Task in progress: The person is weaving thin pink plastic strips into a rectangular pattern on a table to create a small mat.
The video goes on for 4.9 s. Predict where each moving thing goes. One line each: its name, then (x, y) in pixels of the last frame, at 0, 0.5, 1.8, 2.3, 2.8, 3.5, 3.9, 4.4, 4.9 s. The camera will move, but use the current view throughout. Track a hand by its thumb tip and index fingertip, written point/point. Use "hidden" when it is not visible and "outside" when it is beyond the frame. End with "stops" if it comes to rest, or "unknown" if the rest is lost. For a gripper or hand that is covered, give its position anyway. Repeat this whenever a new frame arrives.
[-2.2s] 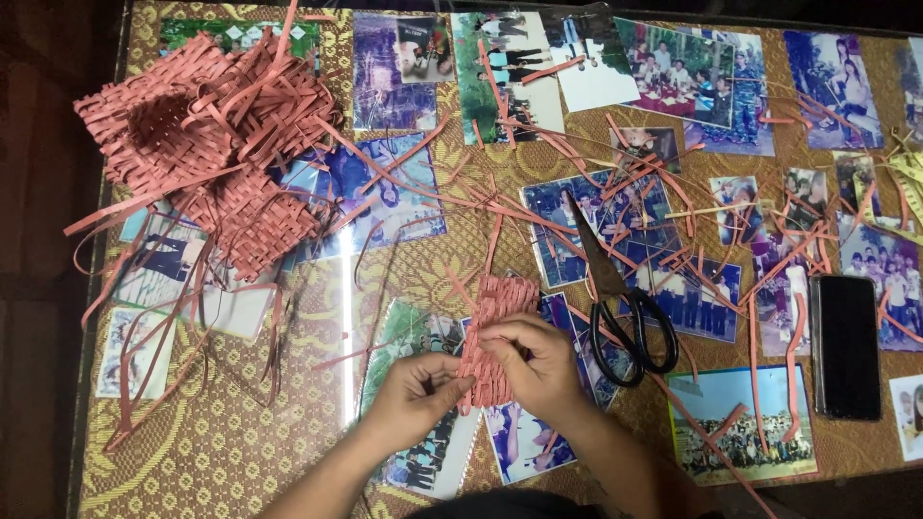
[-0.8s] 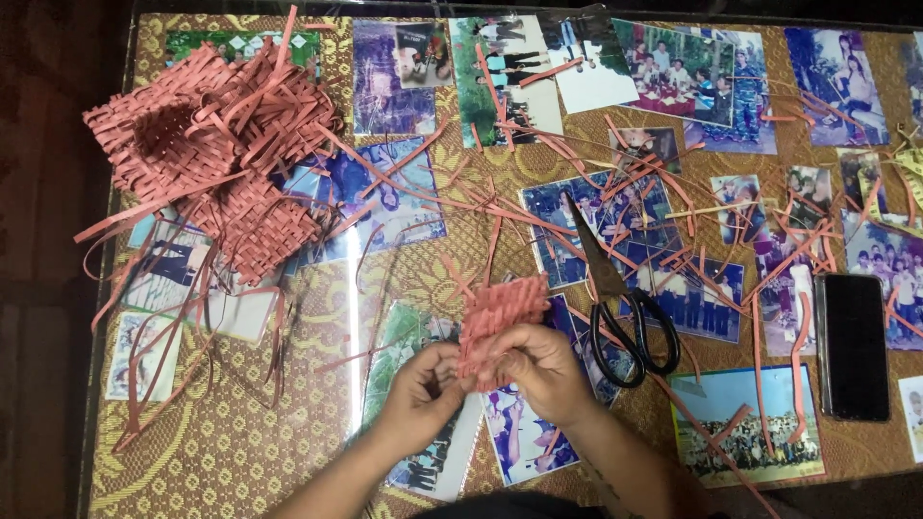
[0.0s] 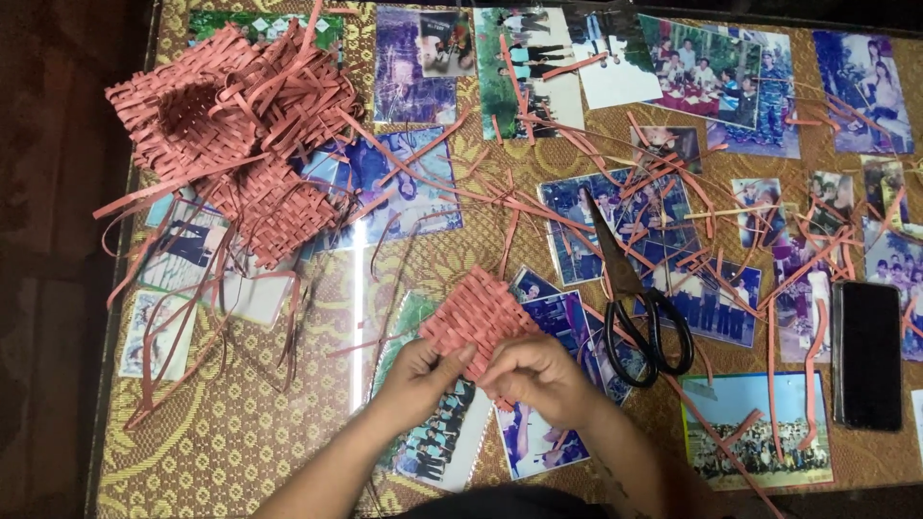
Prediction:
small pink woven mat: (479, 326) (465, 311) (453, 297) (463, 307) (454, 299) (453, 305) (457, 311) (457, 318) (449, 316)
left hand: (471, 355)/(482, 362) (451, 340)/(457, 334) (458, 340)/(463, 339) (478, 356)/(478, 350) (462, 344)/(463, 340) (457, 359)/(454, 343) (463, 363)/(468, 341) (466, 373)/(467, 358) (459, 378)/(463, 358)
right hand: (491, 380)/(485, 391) (494, 356)/(483, 357) (491, 331)/(497, 343) (502, 328)/(500, 339) (495, 328)/(507, 346) (489, 330)/(501, 343) (491, 335)/(504, 347) (496, 343)/(512, 357) (488, 342)/(497, 355)

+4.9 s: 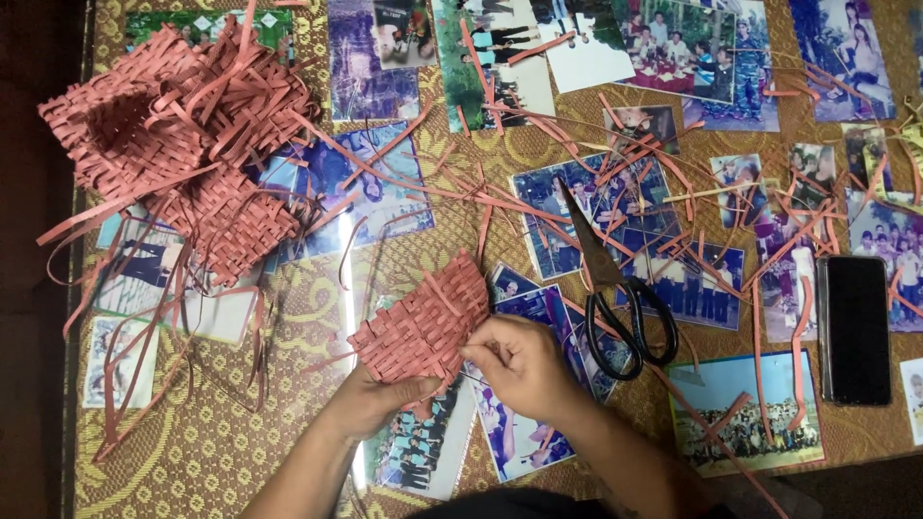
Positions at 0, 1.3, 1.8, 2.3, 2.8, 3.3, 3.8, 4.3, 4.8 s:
left hand: (437, 388)/(441, 366) (438, 370)/(442, 366) (434, 384)/(440, 367) (436, 385)/(441, 341) (444, 390)/(451, 374) (439, 398)/(451, 372) (445, 379)/(453, 361) (431, 364)/(454, 337) (441, 367)/(447, 341)
right hand: (463, 349)/(474, 362) (482, 340)/(480, 339) (471, 357)/(479, 356) (474, 361)/(470, 361) (476, 365)/(476, 371) (488, 353)/(488, 359) (474, 358)/(476, 352) (457, 362)/(452, 372) (452, 373)/(460, 396)

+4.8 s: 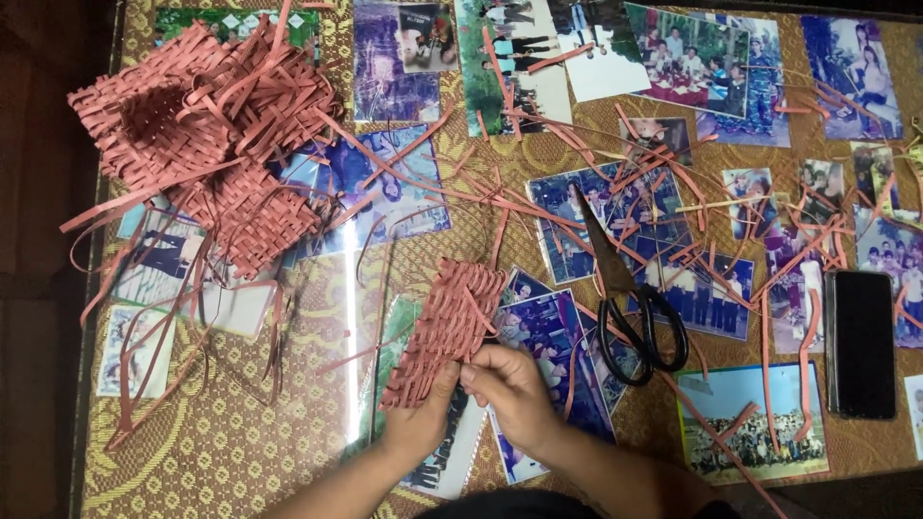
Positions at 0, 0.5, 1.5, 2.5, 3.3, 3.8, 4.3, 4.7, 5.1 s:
small pink woven mat: (446, 333) (443, 315) (451, 337) (468, 338) (472, 324) (480, 337) (477, 344) (476, 314) (477, 312)
left hand: (454, 364)/(460, 339) (447, 350)/(441, 315) (442, 354)/(470, 348) (447, 344)/(441, 358) (447, 336)/(449, 351) (462, 354)/(465, 353) (454, 346)/(463, 355) (460, 341)/(460, 330) (455, 357)/(453, 353)
right hand: (464, 371)/(472, 394) (443, 396)/(461, 415) (457, 395)/(442, 374) (478, 362)/(482, 375) (482, 368)/(488, 378) (479, 376)/(506, 393) (468, 375)/(476, 392) (484, 354)/(476, 349) (482, 353)/(485, 360)

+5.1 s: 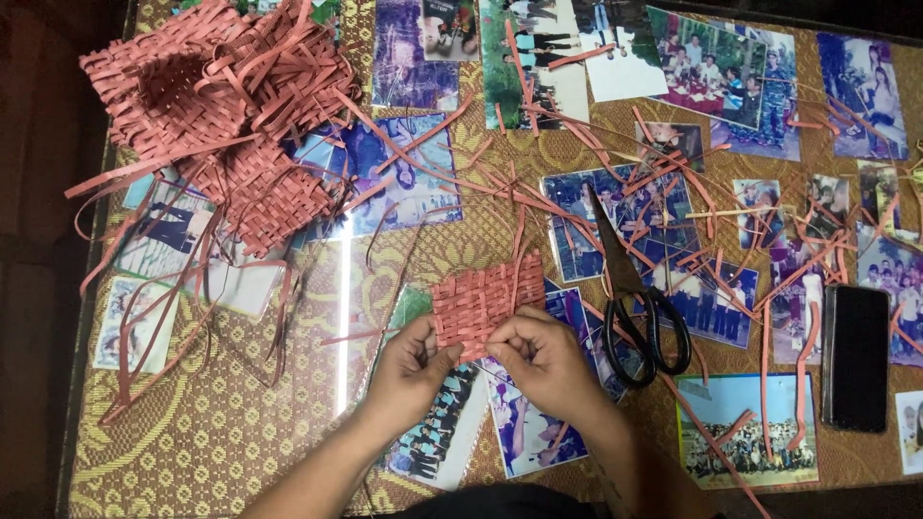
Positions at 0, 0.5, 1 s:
left hand: (462, 351)/(461, 347) (470, 359)/(477, 338) (459, 350)/(464, 329)

